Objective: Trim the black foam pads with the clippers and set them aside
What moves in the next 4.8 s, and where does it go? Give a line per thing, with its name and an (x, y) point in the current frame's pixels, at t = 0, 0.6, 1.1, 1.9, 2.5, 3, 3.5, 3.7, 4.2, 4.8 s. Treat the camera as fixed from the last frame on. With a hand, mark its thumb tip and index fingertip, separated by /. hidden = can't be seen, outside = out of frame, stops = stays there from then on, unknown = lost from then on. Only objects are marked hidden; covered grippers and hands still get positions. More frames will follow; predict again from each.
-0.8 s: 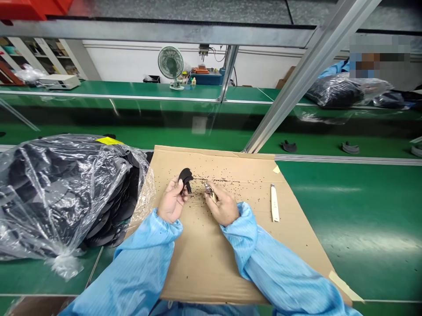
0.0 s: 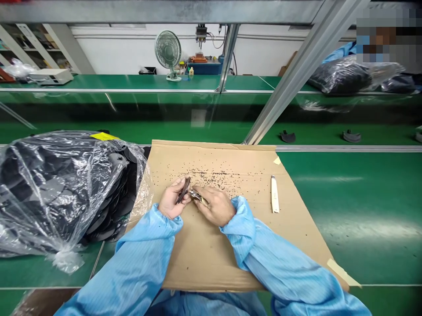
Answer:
metal clippers with cream handles: (197, 196) (197, 198) (204, 194) (159, 194) (102, 223) (219, 178) (219, 186) (219, 186) (216, 185) (210, 193)
stack of black foam pads: (183, 190) (185, 191) (182, 189) (172, 174) (172, 177) (185, 180) (194, 187) stops
left hand: (187, 180)/(190, 176) (189, 180)/(190, 177) (186, 180)/(189, 176) (174, 174)/(181, 175) (153, 176)/(155, 176) (188, 177)/(193, 174) (199, 187)/(199, 179) (200, 189)/(199, 180) (199, 190)/(199, 183) (192, 182)/(194, 184)
right hand: (196, 200)/(191, 189) (199, 201)/(191, 190) (200, 198)/(194, 188) (152, 200)/(149, 199) (100, 220)/(95, 223) (205, 179)/(211, 173) (206, 183)/(209, 181) (205, 184)/(208, 180) (199, 189)/(206, 183) (200, 191)/(197, 187)

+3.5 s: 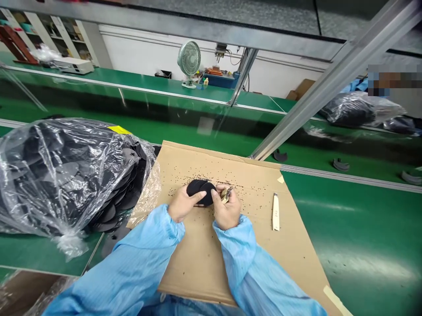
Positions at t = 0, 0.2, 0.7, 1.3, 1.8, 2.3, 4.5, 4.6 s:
metal clippers with cream handles: (226, 195) (225, 194) (223, 194) (217, 200) (218, 202) (220, 193) hidden hidden
stack of black foam pads: (201, 192) (201, 193) (200, 193) (200, 190) (201, 190) (199, 186) (166, 130) (166, 130)
left hand: (207, 193)/(205, 185) (207, 195)/(206, 186) (207, 196)/(206, 189) (200, 187)/(201, 189) (203, 189)/(204, 190) (201, 185)/(198, 180) stops
right hand: (214, 190)/(216, 188) (212, 190)/(215, 188) (207, 194)/(213, 190) (207, 197)/(205, 192) (209, 197)/(207, 192) (207, 189)/(208, 187) unknown

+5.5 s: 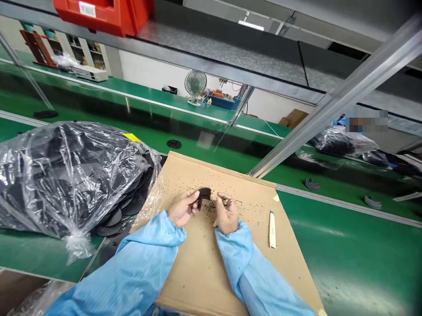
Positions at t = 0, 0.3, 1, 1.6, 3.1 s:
metal clippers with cream handles: (223, 205) (217, 205) (211, 201) (215, 202) (202, 210)
stack of black foam pads: (204, 196) (197, 186) (200, 187) (201, 186) (202, 201)
right hand: (217, 198)/(217, 194) (212, 202)/(217, 189) (210, 204)/(209, 194) (212, 204)/(210, 193) (207, 215)/(199, 205)

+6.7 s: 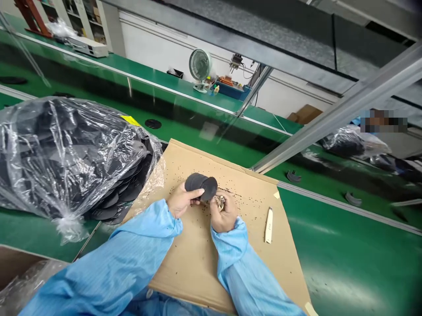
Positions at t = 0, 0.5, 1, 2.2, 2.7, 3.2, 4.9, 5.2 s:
metal clippers with cream handles: (220, 203) (223, 197) (221, 197) (218, 205) (217, 198) (221, 133) hidden hidden
stack of black foam pads: (197, 184) (200, 188) (201, 191) (202, 195) (202, 189) (216, 136) (181, 130) (181, 130)
left hand: (205, 190)/(202, 184) (208, 192)/(205, 180) (209, 195)/(209, 187) (207, 192)/(205, 194) (203, 187)/(199, 180) (203, 189)/(198, 180) (206, 191)/(203, 189) (207, 189)/(203, 187)
right hand: (215, 198)/(215, 194) (213, 194)/(214, 192) (210, 195)/(212, 192) (210, 201)/(208, 198) (207, 195)/(207, 189) (213, 138)/(216, 135) unknown

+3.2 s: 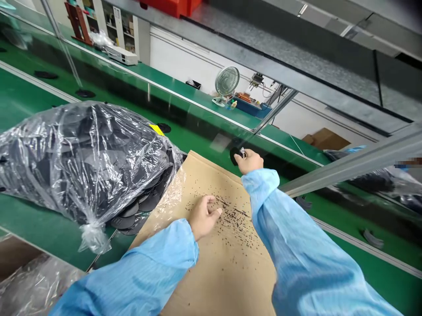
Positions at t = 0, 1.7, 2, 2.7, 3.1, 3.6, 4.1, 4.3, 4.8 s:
metal clippers with cream handles: (243, 153) hidden hidden (228, 217) (244, 220) (227, 214) (225, 212) (224, 212) (231, 212)
stack of black foam pads: (236, 154) (187, 137) stops
stack of black foam pads: (303, 203) hidden hidden (225, 206) (224, 206) (220, 204) (220, 205) (219, 205) (224, 200)
left hand: (222, 210)/(215, 199) (225, 214)/(220, 210) (227, 212)/(220, 208) (218, 200)/(219, 196) (216, 199)/(213, 198) (214, 199)/(208, 196) (215, 200)/(209, 197) (214, 199)/(207, 197) (216, 198)/(206, 188)

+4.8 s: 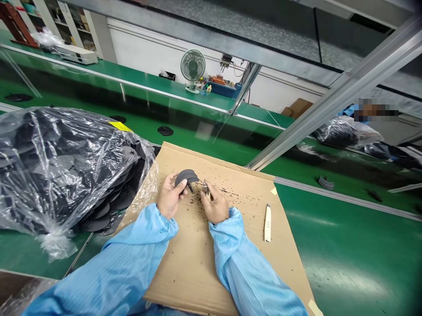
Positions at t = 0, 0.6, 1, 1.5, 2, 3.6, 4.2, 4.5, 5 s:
metal clippers with cream handles: (206, 190) (192, 198) (190, 200) (190, 200) (190, 202) (116, 211) (180, 188) (220, 195) (211, 197)
stack of black foam pads: (187, 178) (182, 192) (182, 192) (182, 193) (182, 194) hidden (180, 177) (185, 184) (188, 187)
single black oval pad: hidden hidden hidden hidden hidden hidden (157, 186) (202, 190) (200, 195)
left hand: (188, 180)/(180, 174) (186, 182)/(185, 181) stops
right hand: (203, 192)/(202, 181) (192, 202)/(188, 190) (190, 204)/(185, 193) (192, 204)/(186, 193) (196, 207)/(186, 196) (124, 211)/(113, 209) (166, 190)/(168, 182) (208, 191)/(213, 187) (204, 194)/(204, 186)

